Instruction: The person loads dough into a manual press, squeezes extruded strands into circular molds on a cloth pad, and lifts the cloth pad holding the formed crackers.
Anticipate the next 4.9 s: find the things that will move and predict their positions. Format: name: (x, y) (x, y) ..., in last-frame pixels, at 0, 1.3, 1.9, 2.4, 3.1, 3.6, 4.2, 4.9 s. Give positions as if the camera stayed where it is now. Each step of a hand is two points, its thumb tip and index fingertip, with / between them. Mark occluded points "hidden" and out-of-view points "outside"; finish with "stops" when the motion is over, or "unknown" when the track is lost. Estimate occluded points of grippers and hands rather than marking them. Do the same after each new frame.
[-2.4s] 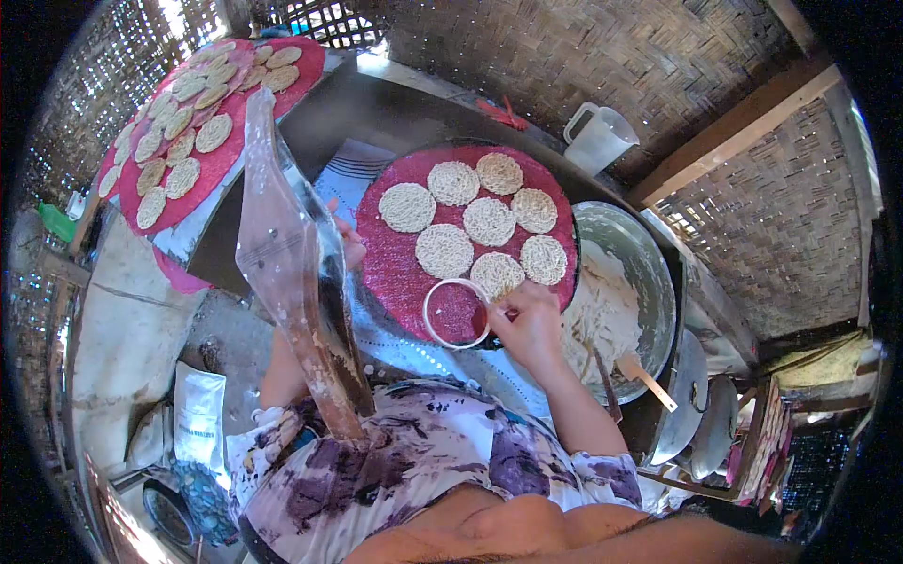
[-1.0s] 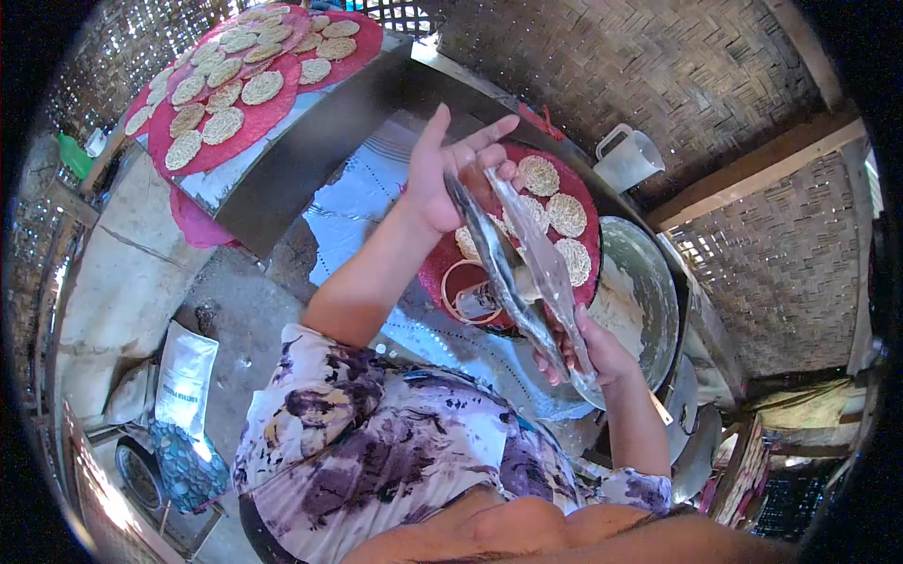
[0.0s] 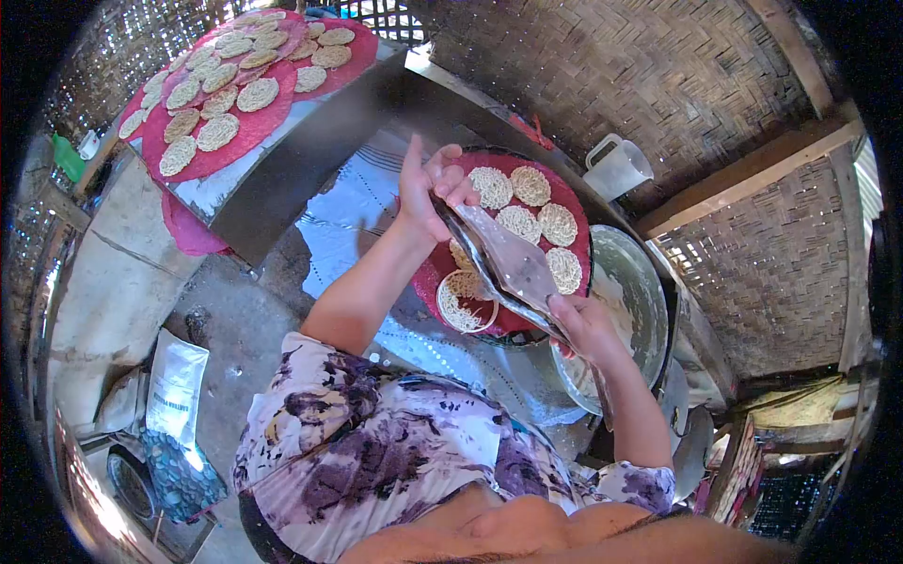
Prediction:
dough press barrel with two handles: (490, 282) (630, 376) (613, 367) (651, 362) (710, 233) (719, 255) (730, 265) (714, 359)
wooden press plunger with two handles: (515, 265) (659, 381) (708, 469) (723, 419) (713, 408) (707, 412) (711, 416) (727, 410)
left hand: (412, 136)/(454, 151) (585, 381)/(589, 368) (628, 370)/(632, 347) (665, 369)/(675, 344) (727, 239)/(735, 214) (733, 263)/(737, 238) (740, 233)/(752, 264) (719, 370)/(732, 345)
right hand: (552, 297)/(550, 325) (601, 432)/(612, 422) (744, 486)/(760, 488) (741, 460)/(744, 467) (735, 437)/(740, 445) stops

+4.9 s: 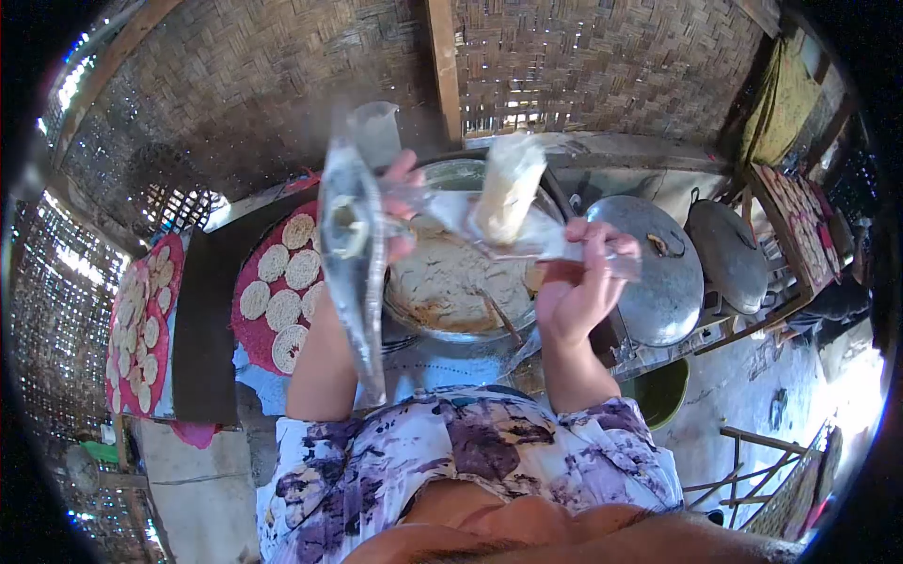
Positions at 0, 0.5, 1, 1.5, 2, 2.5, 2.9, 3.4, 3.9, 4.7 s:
dough press barrel with two handles: (348, 233) (252, 285) (258, 328) (264, 323) (325, 265) (409, 261) (391, 242) (408, 246) (371, 244) (404, 245)
wooden press plunger with two handles: (501, 230) (386, 260) (361, 319) (341, 326) (363, 323) (383, 325) (384, 324) (391, 319) (376, 328) (389, 327)
narrow spatula with brown handle: (501, 314) (508, 323) (565, 260) (552, 295) (525, 257) (484, 205) (439, 229) (466, 221) (455, 216) (471, 225)
left hand: (386, 225)/(388, 183) (304, 282)/(284, 241) (296, 356)/(274, 308) (317, 325)/(296, 280) (351, 265)/(337, 233) (426, 263)/(420, 233) (406, 251)/(406, 234) (419, 258)/(409, 233) (391, 246)/(391, 227) (414, 262)/(413, 248)
right hand: (600, 244)/(618, 241) (480, 305)/(494, 296) (556, 266)/(556, 260) (525, 300)/(529, 299) (542, 266)/(540, 267) (515, 210)/(495, 188) (477, 233)/(452, 222) (491, 223)/(506, 212) (495, 217)/(491, 203) (448, 247)/(435, 243)

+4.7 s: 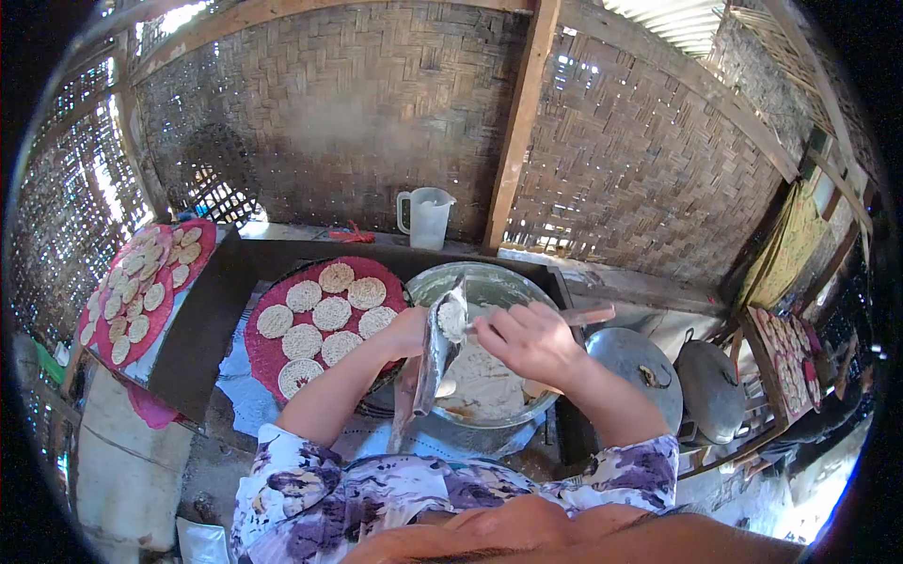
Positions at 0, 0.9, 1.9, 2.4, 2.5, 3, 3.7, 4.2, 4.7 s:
dough press barrel with two handles: (443, 324) (439, 285) (442, 294) (381, 278) (369, 271) (376, 290) (350, 284) (367, 328) (263, 310)
wooden press plunger with two handles: (408, 391) (441, 364) (438, 369) (423, 366) (412, 361) (398, 393) (438, 321) (425, 305) (379, 339)
narrow spatula with brown handle: (529, 321) (508, 334) (524, 331) (547, 327) (529, 337) (488, 375) (505, 371) (543, 339) (519, 391)
left hand: (449, 342)/(449, 330) (450, 288)/(459, 273) (455, 302)/(463, 284) (415, 308)/(419, 292) (383, 291)/(393, 284) (365, 316)/(381, 314) (400, 299)/(385, 287) (411, 319)/(392, 301) (307, 330)/(292, 316)
right hand: (499, 334)/(492, 329) (504, 344)/(515, 336) (528, 341)/(532, 334) (547, 343)/(550, 336) (530, 350)/(534, 342) (489, 382)/(497, 369) (509, 383)/(516, 376) (550, 350)/(556, 351) (499, 387)/(503, 387)

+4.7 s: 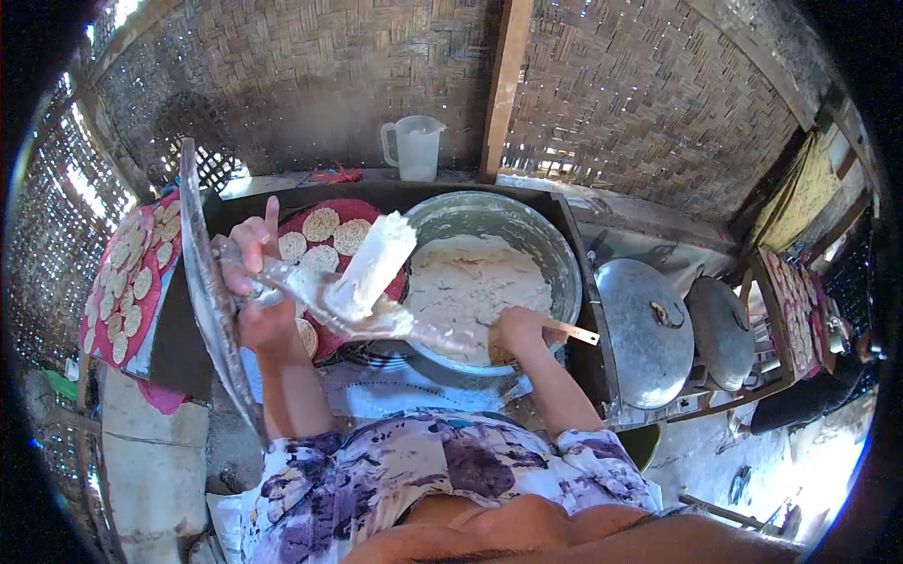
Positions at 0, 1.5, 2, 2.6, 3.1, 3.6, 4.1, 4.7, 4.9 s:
dough press barrel with two handles: (212, 296) (376, 356) (200, 383) (222, 319) (226, 318) (193, 293) (390, 306) (441, 408) (436, 417)
wooden press plunger with two handles: (348, 306) (372, 370) (257, 344) (225, 294) (226, 296) (191, 274) (395, 313) (408, 439) (407, 437)
left hand: (261, 310)/(247, 294) (405, 376)/(408, 341) (168, 363)/(207, 229) (200, 227)/(224, 209) (214, 244)/(227, 234) (172, 208)/(210, 180) (254, 351)/(230, 294) (293, 375)/(254, 318) (293, 373)/(251, 318)
right hand: (504, 328)/(508, 327) (400, 421)/(398, 366) (328, 476)/(305, 400) (286, 344)/(311, 345) (274, 346)/(303, 352) (248, 359)/(286, 325) (432, 386)/(443, 337) (451, 468)/(481, 433) (471, 469)/(478, 441)

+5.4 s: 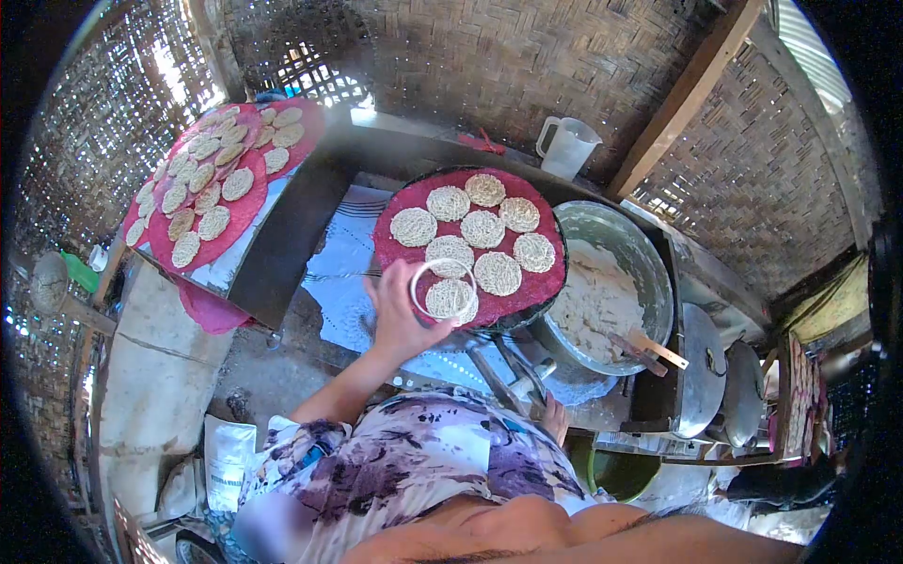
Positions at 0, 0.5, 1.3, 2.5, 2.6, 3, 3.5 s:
white ring mold: (443, 289) (367, 305) hidden (383, 309) stops
wooden press plunger with two handles: (494, 384) (492, 364) (492, 364) hidden hidden hidden hidden
round red cloth pad with crackers: (470, 247) (470, 247) (470, 246) (472, 244) (472, 243) (477, 234) (322, 179)
left hand: (453, 318)/(411, 262) (383, 308)/(343, 279) (382, 219)/(374, 220) (383, 232)/(378, 233) (384, 232)/(380, 232) (391, 196)/(388, 195) (225, 145)/(226, 145)
right hand: (538, 418)/(551, 391) (558, 357)/(564, 343) (567, 269)/(570, 268) (550, 214)/(549, 212) (552, 223)/(546, 212) (559, 221)/(549, 192) (437, 145)/(426, 110)

